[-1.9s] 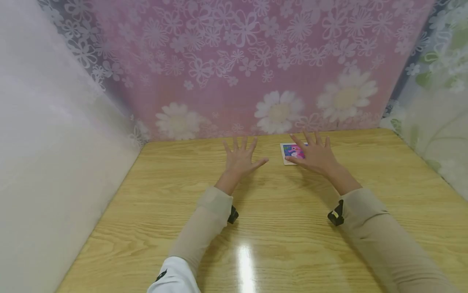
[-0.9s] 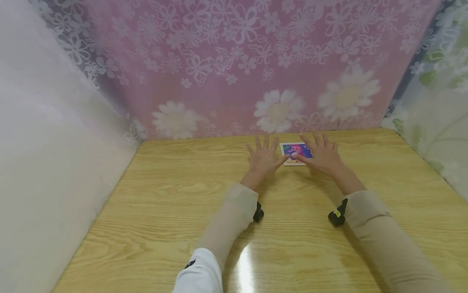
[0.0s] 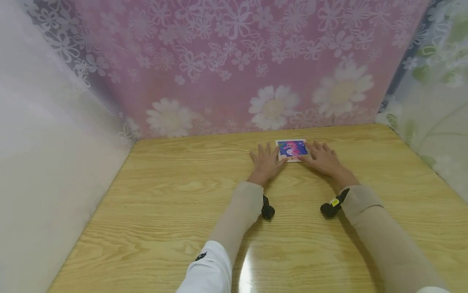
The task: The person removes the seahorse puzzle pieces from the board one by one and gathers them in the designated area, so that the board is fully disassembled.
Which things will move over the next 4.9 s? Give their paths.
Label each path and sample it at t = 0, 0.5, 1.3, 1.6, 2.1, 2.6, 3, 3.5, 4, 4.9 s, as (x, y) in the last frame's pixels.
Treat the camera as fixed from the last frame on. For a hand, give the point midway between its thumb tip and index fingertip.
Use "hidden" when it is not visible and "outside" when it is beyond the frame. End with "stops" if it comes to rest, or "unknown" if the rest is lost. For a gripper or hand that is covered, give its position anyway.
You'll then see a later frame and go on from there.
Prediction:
white-framed seahorse puzzle board: (292, 151) (292, 152) (284, 158) (281, 163) (276, 165) (272, 169) (269, 170) (266, 173) (264, 175) (260, 180)
blue and green puzzle piece: (282, 145) (282, 146) (274, 152) (271, 156) (266, 158) (261, 162) (258, 164) (255, 166) (253, 168) (249, 173)
pink seahorse head puzzle piece: (291, 145) (291, 146) (283, 152) (280, 156) (275, 159) (271, 161) (268, 163) (265, 165) (262, 168) (259, 173)
left hand: (288, 151) (287, 154) (279, 162) (275, 165) (270, 169) unknown
right hand: (306, 150) (306, 153) (299, 161) unknown

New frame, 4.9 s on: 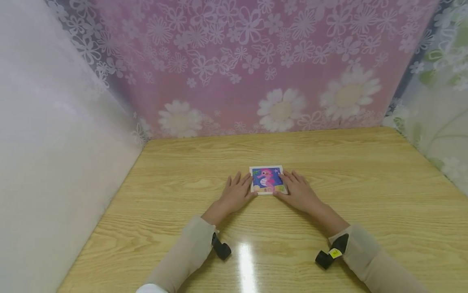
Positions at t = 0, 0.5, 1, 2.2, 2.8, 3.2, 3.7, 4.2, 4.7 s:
white-framed seahorse puzzle board: (268, 180) (267, 183) (266, 186) hidden (266, 190) stops
pink seahorse head puzzle piece: (267, 173) (266, 175) (265, 178) hidden (264, 182) (264, 182) hidden hidden hidden

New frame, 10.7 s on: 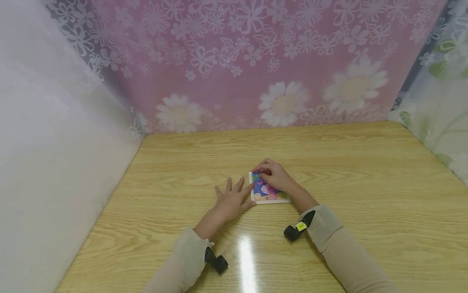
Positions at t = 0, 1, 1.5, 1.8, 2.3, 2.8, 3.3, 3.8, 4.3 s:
blue and green puzzle piece: (257, 176) (280, 169) (297, 170) (298, 172) stops
right hand: (261, 172) (284, 164) (300, 164) (302, 166) (301, 168) stops

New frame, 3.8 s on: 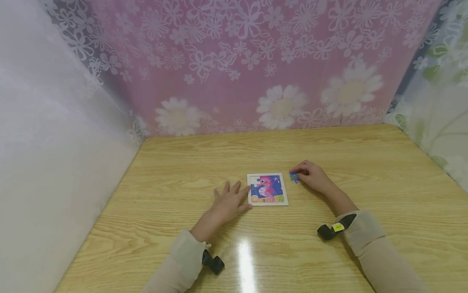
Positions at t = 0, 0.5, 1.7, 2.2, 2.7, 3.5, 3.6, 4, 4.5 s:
right hand: (299, 172) (299, 172) (270, 176) (265, 180) (265, 180) stops

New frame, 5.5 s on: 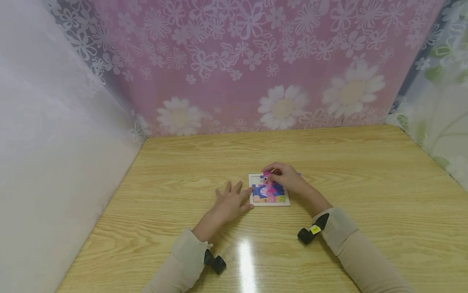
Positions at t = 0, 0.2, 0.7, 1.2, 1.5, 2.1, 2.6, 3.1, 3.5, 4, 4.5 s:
pink seahorse head puzzle piece: (268, 176) (270, 174) (283, 171) (299, 169) (307, 169) (316, 171) (317, 173) (315, 175) stops
right hand: (270, 174) (272, 171) (285, 168) (301, 165) (309, 165) (319, 167) (319, 170) stops

